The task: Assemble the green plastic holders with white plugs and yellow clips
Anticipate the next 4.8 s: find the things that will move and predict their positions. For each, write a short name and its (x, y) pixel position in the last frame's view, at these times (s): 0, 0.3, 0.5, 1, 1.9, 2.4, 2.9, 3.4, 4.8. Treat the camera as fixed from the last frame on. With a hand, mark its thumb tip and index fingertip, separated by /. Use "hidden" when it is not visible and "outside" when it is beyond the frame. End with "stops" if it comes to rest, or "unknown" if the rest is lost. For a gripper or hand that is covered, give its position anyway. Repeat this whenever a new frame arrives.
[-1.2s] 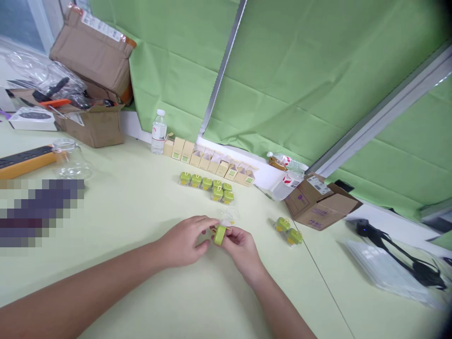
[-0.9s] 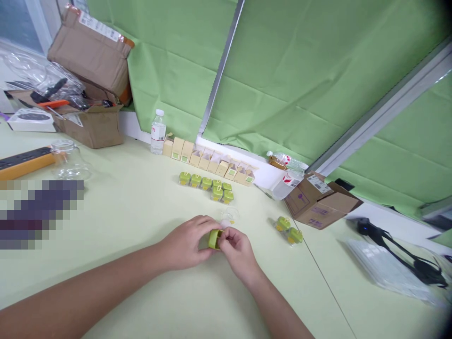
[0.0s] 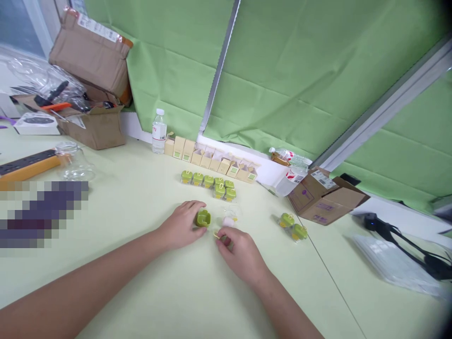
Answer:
left hand: (203, 227)/(206, 208) (205, 227)/(213, 214) (205, 229)/(210, 227) (204, 227)/(212, 221) (193, 209)/(198, 196) (186, 205)/(189, 195) (187, 204)/(189, 194) (186, 206)/(190, 196) (187, 209)/(191, 198)
right hand: (222, 241)/(217, 241) (223, 242)/(216, 241) (226, 244)/(220, 245) (226, 242)/(216, 237) (226, 238)/(222, 232) (234, 227)/(237, 230) (233, 231)/(235, 232) (232, 234)/(234, 234) (234, 241)/(234, 238)

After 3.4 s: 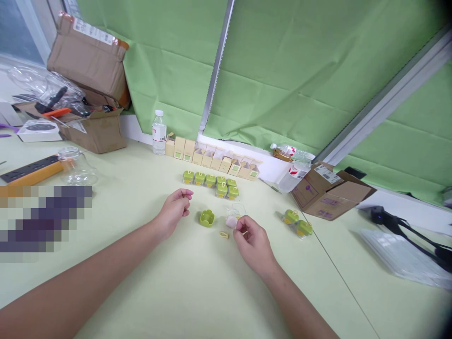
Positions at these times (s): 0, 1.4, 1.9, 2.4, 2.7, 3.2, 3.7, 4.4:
green plastic holder lid: (206, 218) (206, 218) (206, 218) (206, 218) (206, 218) (206, 218) (208, 216) (218, 229)
left hand: (189, 206)/(193, 196) (190, 209)/(194, 198) (191, 209)/(194, 199) (192, 209)/(195, 199) (191, 209)/(196, 200) (202, 229)/(210, 202) (206, 223)/(214, 209) (210, 236)/(227, 223)
right hand: (237, 233)/(239, 233) (239, 240)/(239, 237) (239, 237)/(238, 236) (238, 242)/(234, 238) (237, 241)/(230, 237) (229, 238)/(222, 239) (230, 233)/(226, 236) (229, 234)/(222, 233)

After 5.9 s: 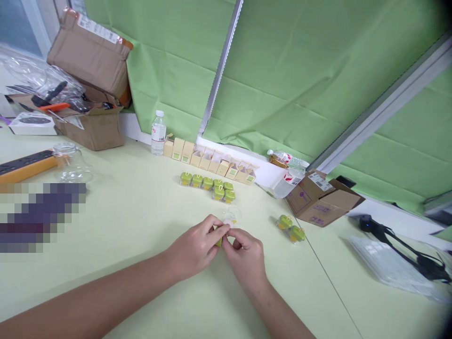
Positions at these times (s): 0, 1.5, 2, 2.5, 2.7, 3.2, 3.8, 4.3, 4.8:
green plastic holder lid: (219, 239) (222, 242) (218, 239) (221, 241) (224, 242) (225, 240) (226, 242) (225, 235) (214, 215)
left hand: (212, 241)/(234, 228) (217, 243)/(235, 234) (212, 240)/(232, 228) (214, 242)/(233, 232) (219, 246)/(236, 232) (223, 233)/(218, 241) (222, 234)/(218, 242) (221, 248)/(231, 222) (215, 226)/(215, 206)
right hand: (226, 236)/(221, 239) (231, 237)/(226, 244) (229, 239)/(220, 249) (226, 236)/(232, 238) (224, 236)/(223, 234) (226, 236)/(226, 239) (226, 237)/(225, 240) (223, 232)/(220, 233) (228, 231)/(228, 224)

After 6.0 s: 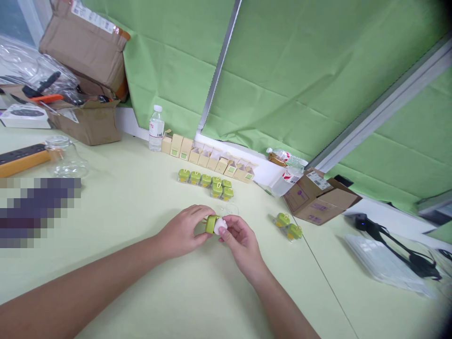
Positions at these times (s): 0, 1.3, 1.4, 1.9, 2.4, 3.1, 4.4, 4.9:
green plastic holder lid: (211, 224) (211, 225) (212, 225) (212, 225) (212, 226) (211, 229) (213, 227) (221, 229)
yellow clip: (205, 219) (205, 220) (205, 220) (203, 222) (204, 224) (204, 226) (207, 221) (215, 221)
left hand: (207, 231)/(217, 217) (208, 231)/(219, 217) (207, 231)/(219, 217) (212, 235)/(219, 218) (215, 237)/(220, 219) (212, 238)/(220, 221) (215, 241)/(223, 219) (213, 222)/(214, 226)
right hand: (222, 228)/(222, 221) (223, 227)/(221, 219) (222, 227)/(222, 219) (221, 230)/(221, 222) (221, 230)/(220, 222) (219, 233)/(218, 225) (231, 223)/(224, 223) (224, 232)/(222, 217)

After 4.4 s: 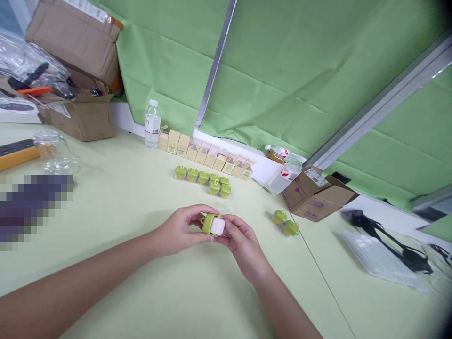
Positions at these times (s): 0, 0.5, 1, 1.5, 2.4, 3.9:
green plastic holder lid: (209, 224) (216, 226) (211, 235) (222, 221) (229, 208) (300, 238)
yellow clip: (203, 218) (210, 219) (217, 218) (224, 216) (234, 213) (311, 240)
clear plastic cup: (223, 209) (223, 209) (223, 209) (223, 209) (226, 216) (297, 244)
left hand: (211, 238)/(219, 216) (209, 219)/(210, 223) (210, 226)/(210, 231) (205, 211)/(208, 214) (204, 217)/(206, 221) (202, 224)/(205, 227)
right hand: (227, 220)/(220, 220) (220, 229)/(218, 214) (213, 243)/(212, 227) (225, 230)/(225, 211) (230, 214)/(232, 201) (303, 239)/(305, 235)

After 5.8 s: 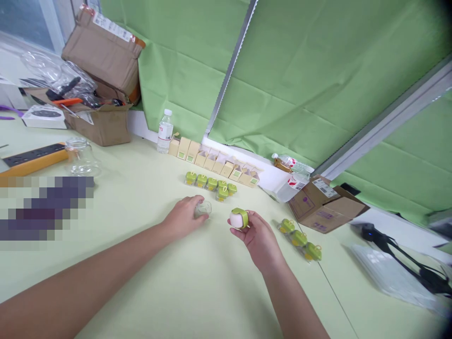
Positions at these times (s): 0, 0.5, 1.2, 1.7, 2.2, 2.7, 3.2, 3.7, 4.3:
green plastic holder lid: (242, 218) (226, 229) (218, 228) (222, 227) (219, 229) (217, 222) (219, 218) (221, 221) (223, 226)
white plug: (236, 220) (222, 234) (220, 236) (218, 237) (224, 234) (232, 226) (229, 229) hidden hidden
left hand: (207, 217)/(206, 205) (212, 234)/(228, 218) (206, 234)/(225, 225) (209, 236)/(232, 227) (213, 242)/(231, 225) (215, 231)/(223, 214) (218, 230)/(221, 213) (219, 232)/(225, 215) (211, 227)/(222, 220)
right hand: (246, 210)/(244, 213) (230, 217)/(224, 222) (215, 230)/(213, 219) (217, 232)/(214, 226) (218, 241)/(213, 224) (232, 232)/(227, 222) (230, 233)/(227, 227) (230, 227)/(225, 222) (225, 231)/(220, 225)

